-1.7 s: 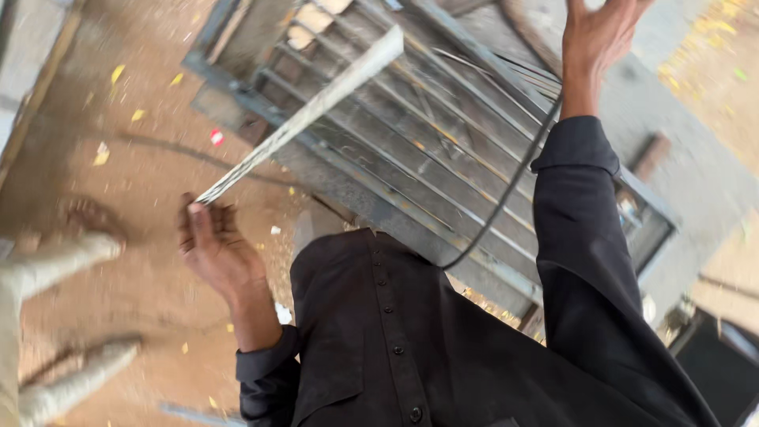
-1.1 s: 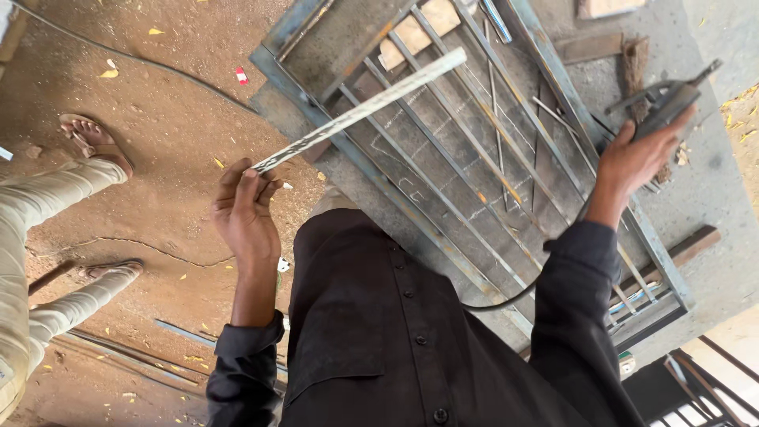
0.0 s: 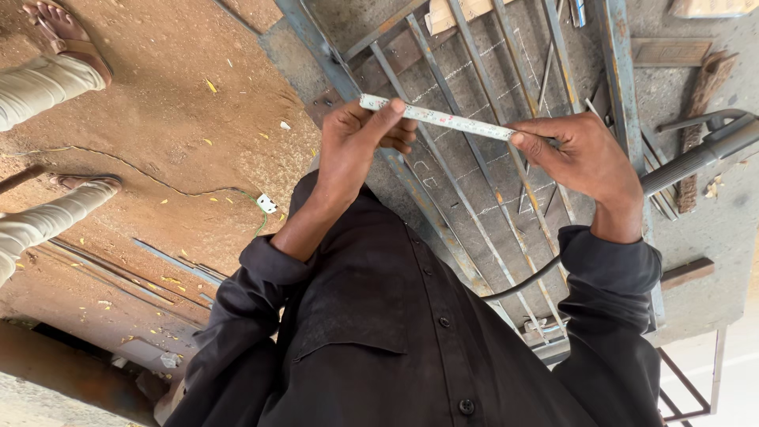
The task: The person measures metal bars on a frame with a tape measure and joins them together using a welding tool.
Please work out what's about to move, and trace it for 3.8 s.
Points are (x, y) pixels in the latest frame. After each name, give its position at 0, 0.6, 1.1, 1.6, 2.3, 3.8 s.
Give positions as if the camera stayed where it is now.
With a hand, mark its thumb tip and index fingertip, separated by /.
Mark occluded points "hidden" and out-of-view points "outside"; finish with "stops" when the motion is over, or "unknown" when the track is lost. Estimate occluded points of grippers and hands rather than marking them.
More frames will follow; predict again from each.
white measuring tape strip: (478, 128) (568, 32) (546, 23) (546, 8) (519, 30) (443, 38)
left hand: (393, 110)/(405, 116) (454, 158)/(457, 149) (533, 148)/(523, 132) (544, 161)/(516, 131) (523, 182)/(515, 146) (523, 156)/(510, 132)
right hand: (512, 142)/(507, 131) (624, 36)/(608, 9) (616, 15)/(606, 5) (601, 1)/outside (596, 20)/(580, 7) (410, 77)/(415, 41)

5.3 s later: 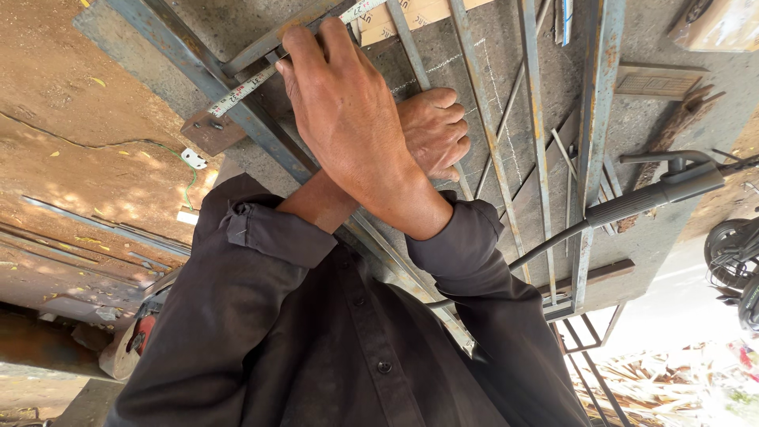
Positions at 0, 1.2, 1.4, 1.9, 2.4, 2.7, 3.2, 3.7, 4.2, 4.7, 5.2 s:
white measuring tape strip: (326, 30) (332, 51) (333, 58) (331, 58) (526, 52) (540, 17) outside stops
welding electrode holder with cable: (666, 192) (666, 192) (666, 192) (666, 192) (666, 192) (666, 192) outside outside (365, 128) (353, 105) (349, 98)
left hand: (455, 177)/(429, 138) (457, 176)/(434, 137) (457, 176)/(434, 138) (450, 170)/(431, 132) (441, 165)/(425, 127) (444, 159)/(431, 125) (465, 110)/(432, 82) (441, 137)/(420, 101) (431, 127)/(413, 119) (431, 140)/(422, 124) (417, 111)/(419, 116)
right hand: (280, 62)/(291, 43) (292, 75)/(304, 57) (292, 79)/(305, 65) (289, 79)/(301, 66) (472, 65)/(497, 43) outside outside (703, 176)/(751, 185) (375, 156)/(402, 136) (363, 134)/(383, 110) (363, 137)/(383, 108)

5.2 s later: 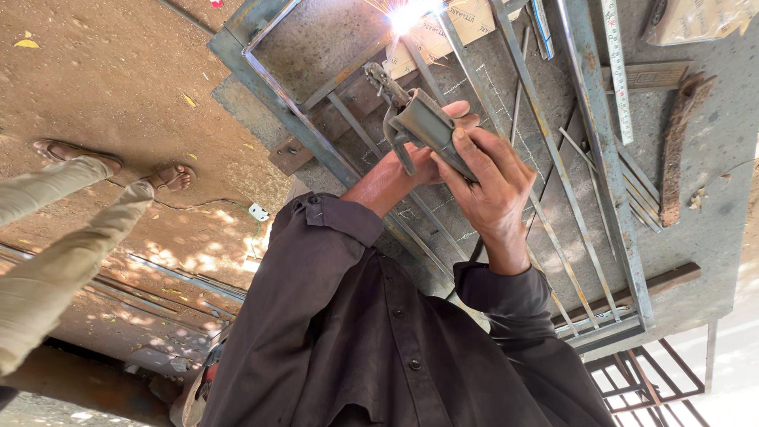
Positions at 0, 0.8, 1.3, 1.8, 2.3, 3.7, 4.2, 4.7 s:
white measuring tape strip: (615, 47) (615, 47) (615, 47) (615, 47) (615, 47) (615, 47) (686, 2) (694, 90)
welding electrode holder with cable: (434, 128) (436, 134) (440, 138) (436, 139) (438, 141) (670, 185) stops
left hand: (464, 138)/(464, 142) (421, 145)/(456, 121) (187, 253)/(189, 240) (315, 236)/(310, 227) (472, 172)/(467, 150) (475, 166)/(483, 138) (447, 156)/(445, 135) (446, 129)/(445, 110)
right hand: (438, 157)/(458, 134) (438, 162)/(458, 142) (444, 165)/(466, 150) (440, 165)/(462, 143) (439, 164)/(462, 145) (673, 134)/(703, 126) (607, 37)/(611, 24) (572, 95)/(571, 95)

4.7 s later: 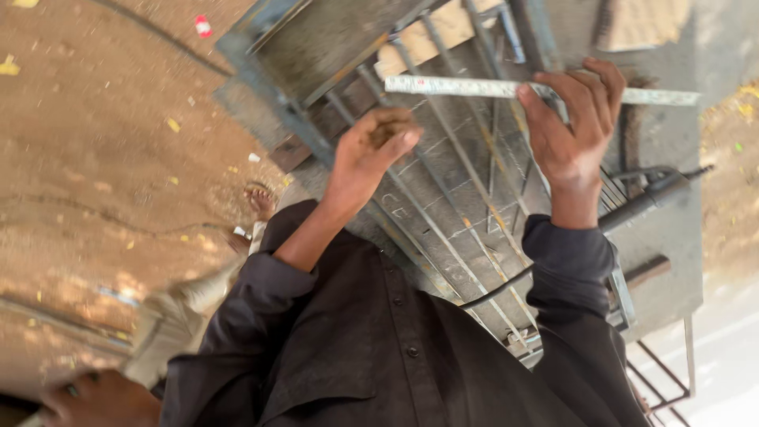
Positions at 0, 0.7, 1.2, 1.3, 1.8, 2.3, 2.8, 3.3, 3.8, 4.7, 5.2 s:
white measuring tape strip: (543, 91) (503, 98) (530, 92) (525, 86) (502, 31) (483, 25) (489, 8) (454, 58) (394, 42) (386, 45) (381, 44)
left hand: (409, 136)/(406, 118) (381, 116)/(390, 114) (452, 163)/(450, 152) (455, 178)/(451, 155) (422, 165)/(437, 144) (419, 164)/(432, 146) (426, 175)/(429, 147) (358, 133)/(362, 123) (314, 118)/(312, 111) (304, 114)/(303, 108) (303, 112)/(301, 106)
right hand: (529, 90)/(527, 90) (510, 95)/(511, 97) (534, 79)/(554, 39) (531, 72)/(547, 23) (580, 24)/(571, 10) (543, 46)/(534, 27) (535, 32)/(522, 15) (422, 107)/(419, 100) (486, 92)/(496, 81) (500, 97)/(512, 86) (498, 95)/(509, 85)

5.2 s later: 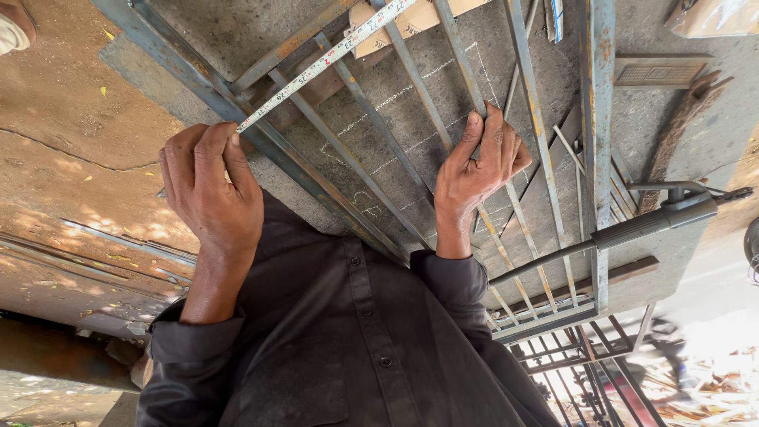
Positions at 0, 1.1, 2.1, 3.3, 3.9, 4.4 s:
white measuring tape strip: (332, 55) (258, 57) (303, 61) (334, 70) (355, 62) (364, 72)
rusty thick metal bar: (666, 142) (666, 142) outside (550, 170) (531, 163) (525, 183)
left hand: (234, 130)/(230, 124) (246, 159)/(243, 154) (247, 146)/(242, 136) (255, 147)/(250, 136) (270, 141)/(265, 130) (275, 139)/(272, 130)
right hand: (473, 117)/(487, 104) outside outside (474, 130)/(515, 83) (475, 142)/(486, 113) (465, 172)/(484, 130)

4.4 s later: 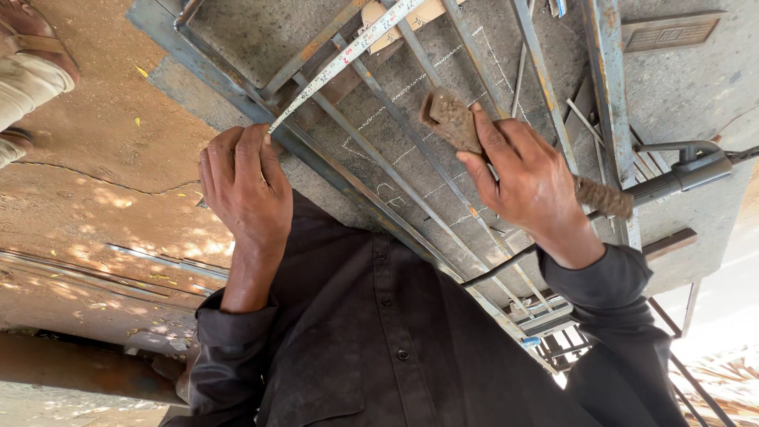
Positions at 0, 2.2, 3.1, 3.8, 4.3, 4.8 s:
white measuring tape strip: (347, 56) (347, 57) (360, 69) (347, 65) (352, 69) (345, 67)
rusty thick metal bar: (528, 157) (694, 52) (563, 146) (547, 147) (604, 109) (657, 73)
left hand: (265, 132)/(260, 123) (268, 134)/(264, 125) (284, 137)/(280, 127) (274, 135)/(269, 126) (280, 137)/(277, 127) (276, 137)/(270, 128)
right hand: (462, 150)/(479, 105) (680, 6)/outside (496, 127)/(516, 104) (480, 126)/(500, 103) unknown

